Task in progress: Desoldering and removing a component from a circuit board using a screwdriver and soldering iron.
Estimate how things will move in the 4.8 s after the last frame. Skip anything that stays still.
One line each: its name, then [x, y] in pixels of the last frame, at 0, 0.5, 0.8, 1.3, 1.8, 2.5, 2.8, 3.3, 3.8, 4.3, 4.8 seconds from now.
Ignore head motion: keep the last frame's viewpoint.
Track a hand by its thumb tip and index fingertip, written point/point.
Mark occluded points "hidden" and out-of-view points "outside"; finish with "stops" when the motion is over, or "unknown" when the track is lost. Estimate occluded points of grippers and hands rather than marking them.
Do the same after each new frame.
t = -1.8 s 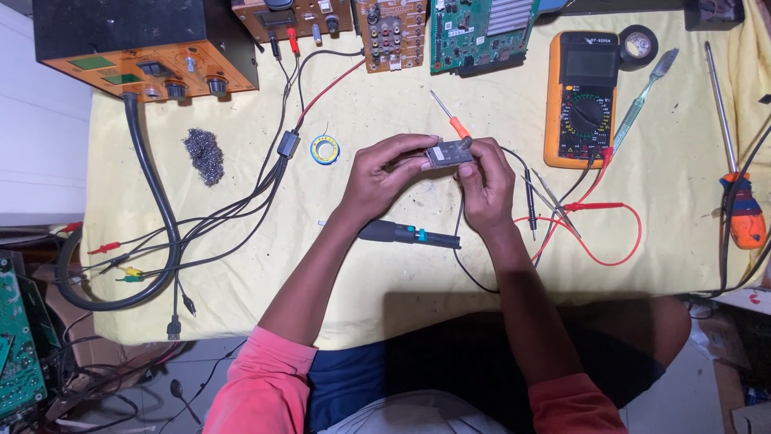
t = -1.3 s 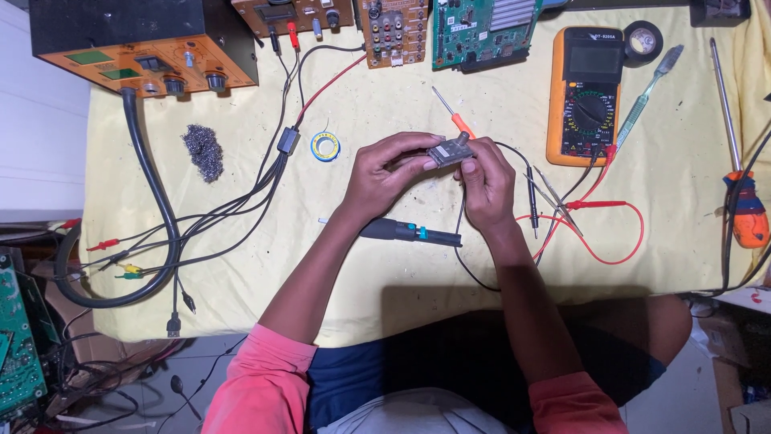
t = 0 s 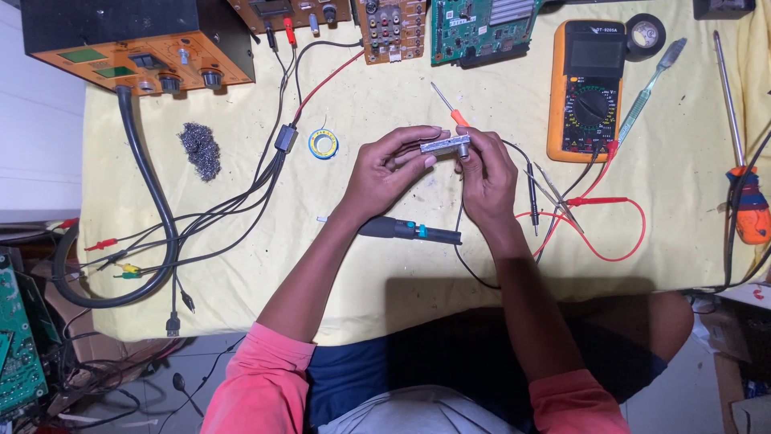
small metal tuner module: [445, 145] [443, 146] [441, 147] [440, 148] [438, 148] [440, 143] [443, 147] [444, 151] [438, 144] [417, 126] [398, 133]
small orange-handled screwdriver: [454, 113] [454, 113] [454, 113] [454, 113] [454, 113] [454, 113] [454, 113] [454, 113] [454, 113] [456, 116] [476, 104]
left hand: [435, 160]/[438, 129] [433, 154]/[441, 128] [432, 153]/[439, 134] [427, 149]/[435, 140] [427, 151]/[437, 147] [435, 155]/[430, 118] [439, 160]/[442, 130] [440, 163]/[449, 137] [439, 162]/[443, 122] [397, 137]/[422, 108] [378, 129]/[407, 114]
right hand: [468, 147]/[460, 127] [466, 151]/[463, 138] [462, 152]/[463, 133] [454, 155]/[453, 135] [443, 168]/[452, 144] [450, 164]/[459, 133] [449, 166]/[462, 133] [444, 167]/[462, 136] [483, 145]/[484, 117] [500, 150]/[496, 138] [479, 126]/[483, 118]

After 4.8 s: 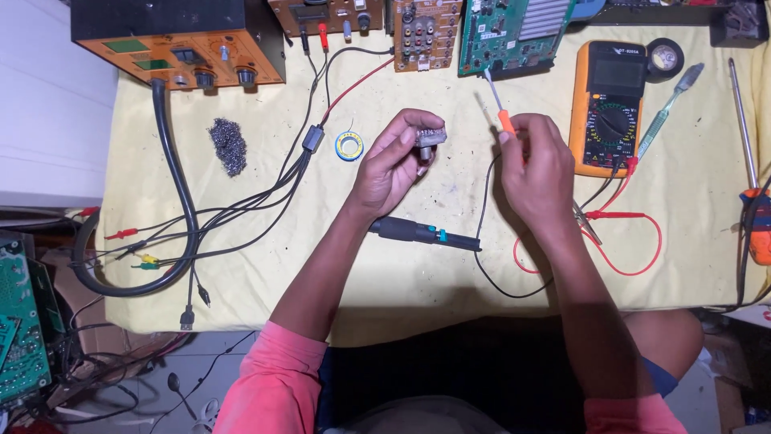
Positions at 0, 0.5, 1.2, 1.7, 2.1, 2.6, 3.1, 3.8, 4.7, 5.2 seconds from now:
small orange-handled screwdriver: [502, 115] [471, 176] [475, 173] [476, 172] [476, 171] [475, 172] [474, 166] [489, 140] [476, 176] [483, 175]
left hand: [411, 133]/[438, 120] [408, 126]/[423, 111] [411, 130]/[417, 110] [414, 131]/[409, 117] [418, 131]/[408, 122] [419, 128]/[407, 121] [411, 125]/[407, 114] [444, 155]/[436, 122] [431, 140]/[435, 127] [436, 143]/[444, 117]
right hand: [506, 136]/[511, 128] [482, 191]/[464, 162] [485, 186]/[462, 161] [489, 190]/[460, 159] [493, 188]/[460, 155] [484, 182]/[457, 152] [482, 179]/[466, 147] [459, 151]/[463, 130] [487, 186]/[465, 154] [491, 185]/[471, 155]

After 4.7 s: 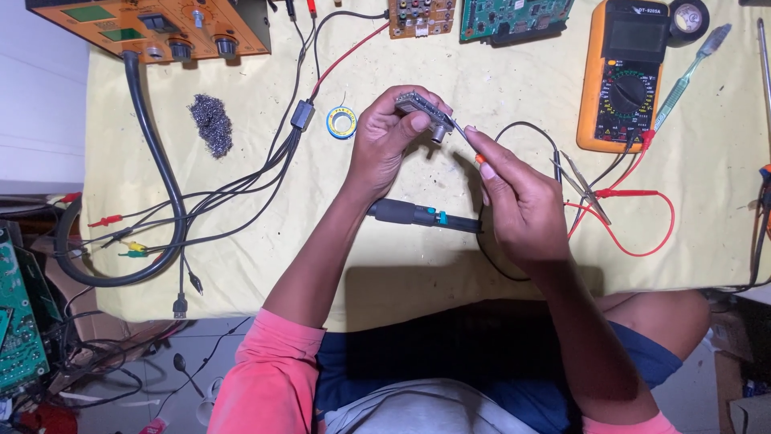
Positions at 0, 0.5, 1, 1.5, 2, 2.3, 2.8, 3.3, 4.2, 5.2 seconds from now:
small metal tuner module: [425, 110] [433, 108] [430, 109] [417, 101] [412, 99] [410, 99] [416, 94] [420, 112] [428, 115] [421, 136]
small orange-handled screwdriver: [477, 154] [485, 154] [479, 149] [461, 139] [452, 137] [449, 137] [461, 136] [458, 153] [457, 158] [435, 185]
left hand: [428, 115]/[433, 100] [434, 119]/[442, 88] [432, 111]/[435, 91] [419, 102]/[422, 87] [415, 100]/[415, 84] [415, 99]/[415, 82] [422, 100]/[416, 65] [392, 91]/[417, 100] [411, 107]/[436, 107] [400, 115]/[443, 80]
right hand: [489, 166]/[465, 130] [494, 165]/[472, 131] [493, 165]/[468, 128] [475, 160]/[452, 124] [460, 160]/[445, 122] [459, 160]/[444, 121] [467, 150]/[457, 116] [464, 163]/[452, 130] [462, 169]/[453, 139] [444, 194]/[432, 168]

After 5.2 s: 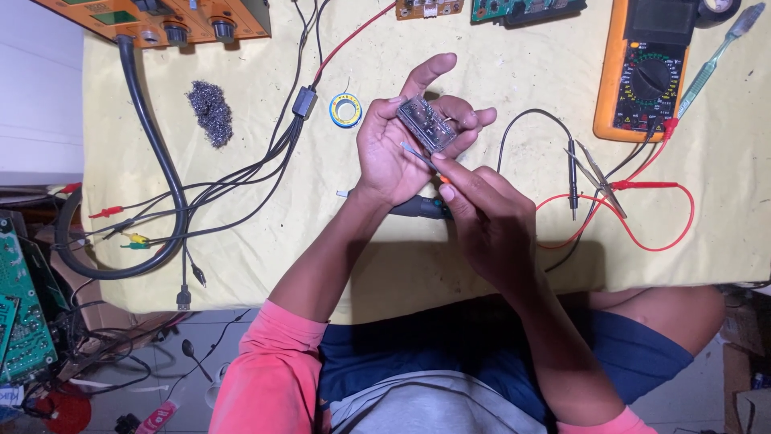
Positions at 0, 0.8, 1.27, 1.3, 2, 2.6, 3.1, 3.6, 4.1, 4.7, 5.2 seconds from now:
small metal tuner module: [426, 124] [431, 129] [442, 132] [442, 133] [446, 97] [442, 93] [436, 90] [432, 88] [425, 91] stops
small orange-handled screwdriver: [441, 176] [475, 163] [486, 143] [487, 142] [501, 140] [485, 147] [475, 142] [471, 146] [474, 150] [481, 143] [478, 139]
left hand: [404, 102]/[450, 64] [403, 111]/[451, 66] [413, 117]/[465, 74] [414, 117]/[464, 72] [426, 87]/[451, 76] [426, 89]/[444, 71] [429, 89]/[440, 57] [428, 86]/[433, 52] [429, 89]/[421, 44] [437, 94]/[434, 70] [445, 100]/[436, 72]
right hand: [450, 186]/[438, 158] [467, 174]/[468, 148] [451, 160]/[480, 139] [451, 161]/[480, 135] [509, 155]/[499, 117] [494, 163]/[482, 129] [484, 163]/[468, 124] [482, 158]/[466, 119] [484, 165]/[470, 131] [495, 161]/[477, 130] [492, 164]/[476, 124]

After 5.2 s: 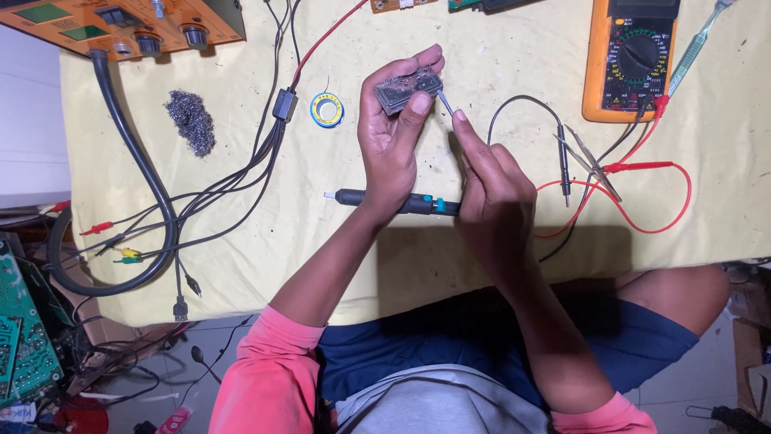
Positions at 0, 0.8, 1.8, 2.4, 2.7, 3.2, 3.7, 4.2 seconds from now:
small metal tuner module: [407, 90] [398, 80] [412, 82] [407, 85] [414, 81] [414, 81] [412, 83] [424, 82]
small orange-handled screwdriver: [464, 134] [457, 118] [454, 127] [449, 133] [455, 134] [448, 128] stops
left hand: [425, 97]/[415, 68] [415, 87]/[403, 60] [406, 89]/[415, 63] [407, 87]/[412, 66] [409, 83]/[421, 61] [407, 87]/[417, 62] [411, 89]/[414, 62] [399, 88]/[426, 59]
right hand: [480, 158]/[460, 118] [480, 148]/[450, 108] [469, 146]/[449, 110] [459, 145]/[441, 108] [464, 147]/[448, 105] [464, 149]/[444, 110] [452, 147]/[437, 111] [457, 150]/[440, 109]

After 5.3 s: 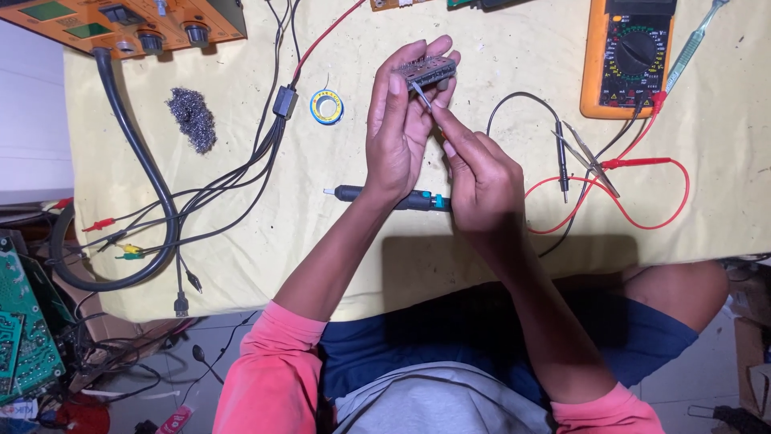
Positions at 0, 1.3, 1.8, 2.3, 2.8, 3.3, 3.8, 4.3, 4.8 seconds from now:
small metal tuner module: [425, 71] [431, 66] [438, 74] [434, 67] [422, 69] [420, 67] [414, 67] [407, 59] [405, 61]
small orange-handled screwdriver: [442, 129] [450, 134] [473, 125] [467, 138] [472, 130] [471, 127] [463, 121] [457, 113] [454, 113]
left hand: [397, 77]/[424, 48] [414, 79]/[428, 38] [444, 101]/[429, 39] [428, 86]/[423, 38] [413, 81]/[420, 47] [407, 77]/[416, 44] [405, 77]/[405, 46] [404, 71]/[393, 39] [397, 69]/[396, 52]
right hand: [454, 147]/[439, 106] [459, 141]/[440, 106] [477, 137]/[467, 99] [471, 149]/[463, 114] [477, 143]/[470, 107] [475, 140]/[468, 103] [471, 132]/[462, 95] [461, 122]/[452, 82] [459, 127]/[449, 89]

